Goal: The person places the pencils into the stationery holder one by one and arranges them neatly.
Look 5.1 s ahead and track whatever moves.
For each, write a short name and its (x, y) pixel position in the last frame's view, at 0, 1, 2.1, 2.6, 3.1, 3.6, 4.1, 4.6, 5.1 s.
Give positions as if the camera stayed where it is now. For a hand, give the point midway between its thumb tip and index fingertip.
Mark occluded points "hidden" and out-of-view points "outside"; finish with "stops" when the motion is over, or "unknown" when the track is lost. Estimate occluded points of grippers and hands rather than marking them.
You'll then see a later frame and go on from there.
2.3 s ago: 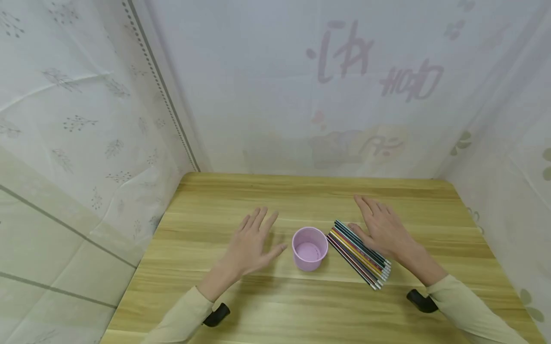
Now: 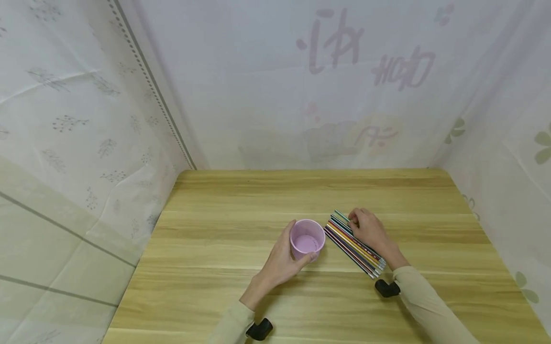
teal pencil: (358, 233) (361, 223) (340, 202) (323, 197) (315, 210) (310, 222) (306, 225) stops
right hand: (346, 223) (348, 211) (333, 192) (318, 188) (309, 202) (304, 214) (306, 218) (318, 210) (337, 205)

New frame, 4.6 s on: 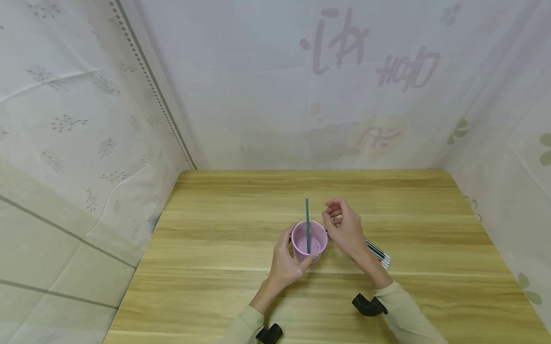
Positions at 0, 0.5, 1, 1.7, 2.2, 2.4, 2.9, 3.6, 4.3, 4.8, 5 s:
dark blue striped pencil: hidden hidden hidden (356, 236) (358, 235) (359, 235) (356, 227) (348, 217) (336, 206) (324, 208) (321, 214)
right hand: (321, 211) (340, 206) (348, 211) (347, 224) (349, 227) (348, 228) (345, 219) (341, 209) (332, 198) (322, 202) (317, 207)

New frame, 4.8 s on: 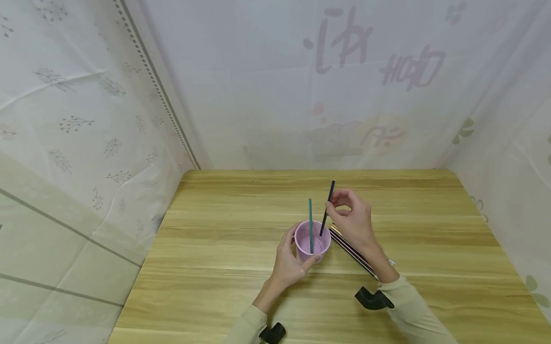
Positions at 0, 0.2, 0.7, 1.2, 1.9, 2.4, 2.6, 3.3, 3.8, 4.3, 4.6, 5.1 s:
dark blue striped pencil: (327, 208) (323, 214) (318, 223) (312, 226) stops
black striped pencil: hidden hidden hidden hidden hidden hidden (359, 240) (360, 239) (361, 238) (362, 230) (361, 225) (356, 218)
right hand: (325, 202) (320, 207) (313, 216) (319, 216) (338, 212) (346, 217) (346, 218) (346, 227) (345, 226) (347, 219) (346, 211) (346, 202)

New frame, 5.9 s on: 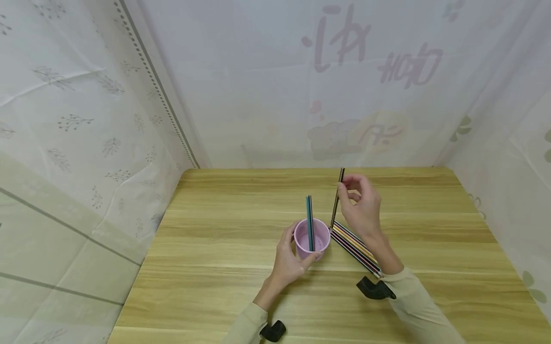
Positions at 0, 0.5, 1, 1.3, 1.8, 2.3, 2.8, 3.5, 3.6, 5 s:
black striped pencil: (337, 200) (324, 210) (322, 220) (318, 223) (313, 223) stops
teal pencil: hidden hidden hidden hidden hidden hidden hidden (358, 240) (358, 239) (353, 219)
right hand: (336, 184) (320, 196) (316, 206) (315, 209) (325, 208) (337, 211) (343, 219) (347, 229) (349, 230) (343, 213)

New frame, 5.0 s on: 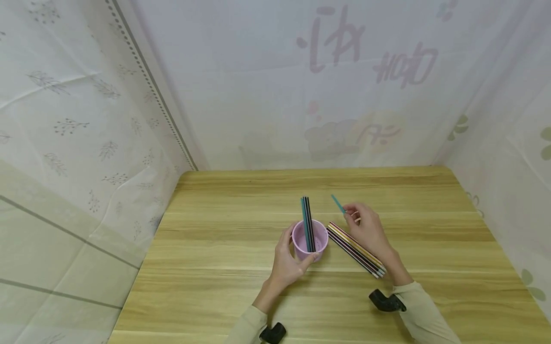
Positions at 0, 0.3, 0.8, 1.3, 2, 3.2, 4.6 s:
teal pencil: (351, 220) (346, 214) (333, 199) (321, 205) (316, 219) (312, 224) (312, 224)
right hand: (340, 214) (336, 204) (328, 191) (315, 198) (310, 212) (335, 211) (345, 233)

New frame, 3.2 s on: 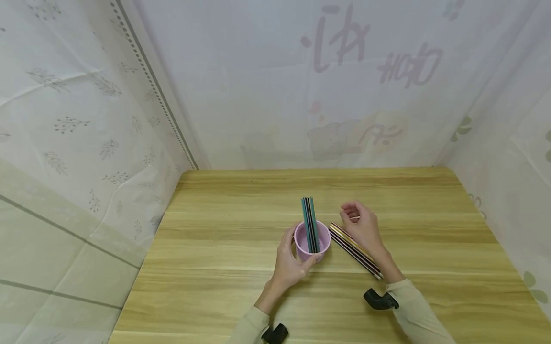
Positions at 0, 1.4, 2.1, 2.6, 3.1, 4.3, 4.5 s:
red striped pencil: (356, 243) (358, 240) (358, 228) (350, 214) (340, 198) (307, 217) (304, 221)
right hand: (338, 212) (347, 234) (346, 221) (340, 204) (335, 188) (301, 207) (297, 212)

